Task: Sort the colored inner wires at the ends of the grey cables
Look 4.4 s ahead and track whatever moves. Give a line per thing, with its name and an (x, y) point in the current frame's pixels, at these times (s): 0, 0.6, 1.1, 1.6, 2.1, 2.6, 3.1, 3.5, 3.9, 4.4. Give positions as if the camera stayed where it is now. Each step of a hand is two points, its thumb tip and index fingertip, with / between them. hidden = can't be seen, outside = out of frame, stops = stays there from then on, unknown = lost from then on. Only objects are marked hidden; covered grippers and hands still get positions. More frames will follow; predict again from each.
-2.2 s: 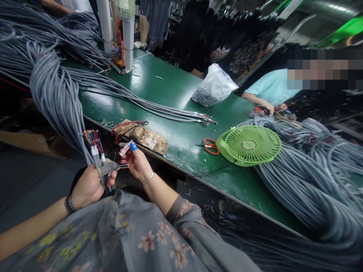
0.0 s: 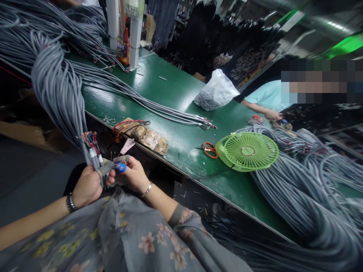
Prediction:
bunch of grey cables with colored wire ends: (96, 162) (100, 164) (96, 163) (101, 157) (107, 155) (98, 158) (100, 157) (99, 158) (101, 156) (98, 160)
left hand: (118, 166)/(108, 167) (122, 173)/(112, 173) (120, 169)/(109, 170) (123, 165)/(113, 168) (127, 164)/(116, 166) (122, 166)/(111, 167) (122, 164)/(112, 165) (120, 165)/(111, 165) (122, 164)/(113, 164) (120, 167)/(109, 167)

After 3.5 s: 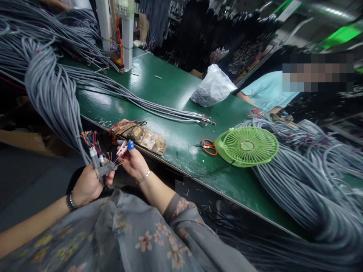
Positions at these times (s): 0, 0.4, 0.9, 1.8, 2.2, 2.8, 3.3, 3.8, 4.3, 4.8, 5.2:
bunch of grey cables with colored wire ends: (96, 161) (98, 159) (95, 164) (98, 161) (97, 163) (101, 166) (97, 165) (96, 161) (101, 160) (94, 163) (97, 160)
right hand: (123, 133)/(120, 145) (122, 133)/(119, 145) (125, 136)/(120, 150) (122, 136)/(121, 149) (131, 133)/(118, 146) (104, 165)/(115, 164) (106, 161)/(116, 165) (127, 135)/(122, 151) (124, 133)/(121, 147) (121, 137)/(119, 149) (123, 135)/(119, 146)

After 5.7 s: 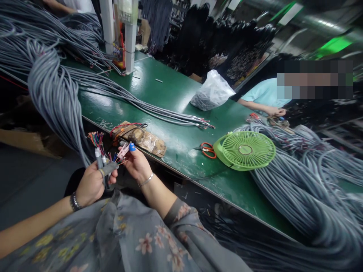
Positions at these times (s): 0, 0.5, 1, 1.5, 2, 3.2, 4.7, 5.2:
bunch of grey cables with colored wire ends: (100, 161) (100, 167) (100, 167) (100, 170) (92, 166) (102, 157) (101, 160) (96, 163)
left hand: (121, 166)/(112, 166) (118, 174)/(110, 173) (117, 173)/(112, 172) (119, 175)/(111, 174) (114, 169)/(107, 170) (119, 165)/(114, 167) (120, 167)/(114, 167) (117, 167)/(111, 167)
right hand: (124, 137)/(121, 146) (109, 165)/(117, 166) (111, 174)/(118, 166) (106, 166)/(117, 167) (111, 160)/(121, 167) (122, 136)/(120, 150) (127, 135)/(121, 147) (122, 139)/(119, 150)

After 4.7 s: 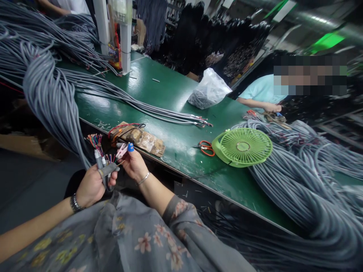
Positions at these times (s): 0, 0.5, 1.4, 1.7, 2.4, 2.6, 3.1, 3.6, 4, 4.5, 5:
bunch of grey cables with colored wire ends: (100, 162) (94, 165) (99, 170) (100, 170) (100, 162) (101, 162) (93, 164) (93, 162) (98, 162) (92, 166) (106, 177)
left hand: (119, 168)/(112, 168) (116, 168)/(110, 169) (120, 173)/(111, 175) (120, 174)/(111, 175) (120, 165)/(113, 166) (121, 167)/(113, 167) (113, 163)/(107, 165) (113, 162)/(107, 164) (116, 165)/(109, 165) (111, 166)/(110, 168) (124, 183)/(115, 184)
right hand: (125, 135)/(119, 148) (120, 140)/(118, 151) (108, 168)/(115, 169) (106, 167)/(117, 169) (121, 138)/(118, 150) (124, 136)/(118, 149) (119, 140)/(119, 153) (117, 140)/(120, 152) (120, 140)/(116, 146) (128, 143)/(126, 155) (109, 179)/(117, 173)

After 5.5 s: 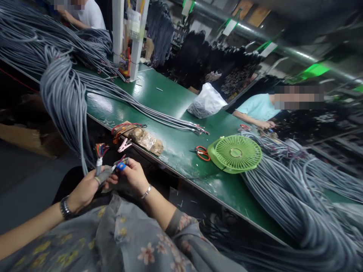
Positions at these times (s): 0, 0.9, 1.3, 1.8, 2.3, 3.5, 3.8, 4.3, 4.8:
bunch of grey cables with colored wire ends: (99, 168) (106, 167) (93, 157) (101, 163) (99, 163) (97, 160) (96, 158) (105, 153) (103, 156)
left hand: (117, 173)/(111, 175) (114, 176)/(109, 172) (113, 162)/(103, 165) (121, 167)/(107, 175) (118, 168)/(105, 176) (115, 165)/(106, 169) (114, 166)/(104, 169) (121, 161)/(113, 164) (121, 164)/(110, 168)
right hand: (110, 164)/(117, 168) (106, 164)/(115, 163) (103, 166)/(114, 170) (102, 163)/(113, 165) (102, 164)/(111, 164) (108, 155)/(117, 163) (126, 143)/(127, 156) (126, 134)/(122, 149) (131, 133)/(120, 148)

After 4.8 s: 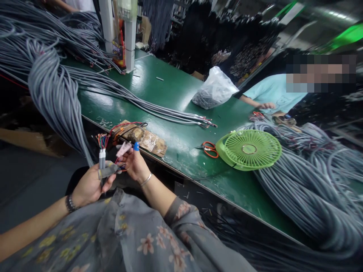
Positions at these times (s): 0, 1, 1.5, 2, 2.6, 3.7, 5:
bunch of grey cables with colored wire ends: (102, 161) (103, 161) (97, 163) (102, 161) (102, 169) (101, 165) (103, 160)
right hand: (130, 133)/(120, 149) (126, 132)/(119, 146) (124, 136)/(118, 150) (127, 134)/(119, 144) (111, 166)/(118, 168) (111, 160)/(119, 165) (124, 134)/(118, 147)

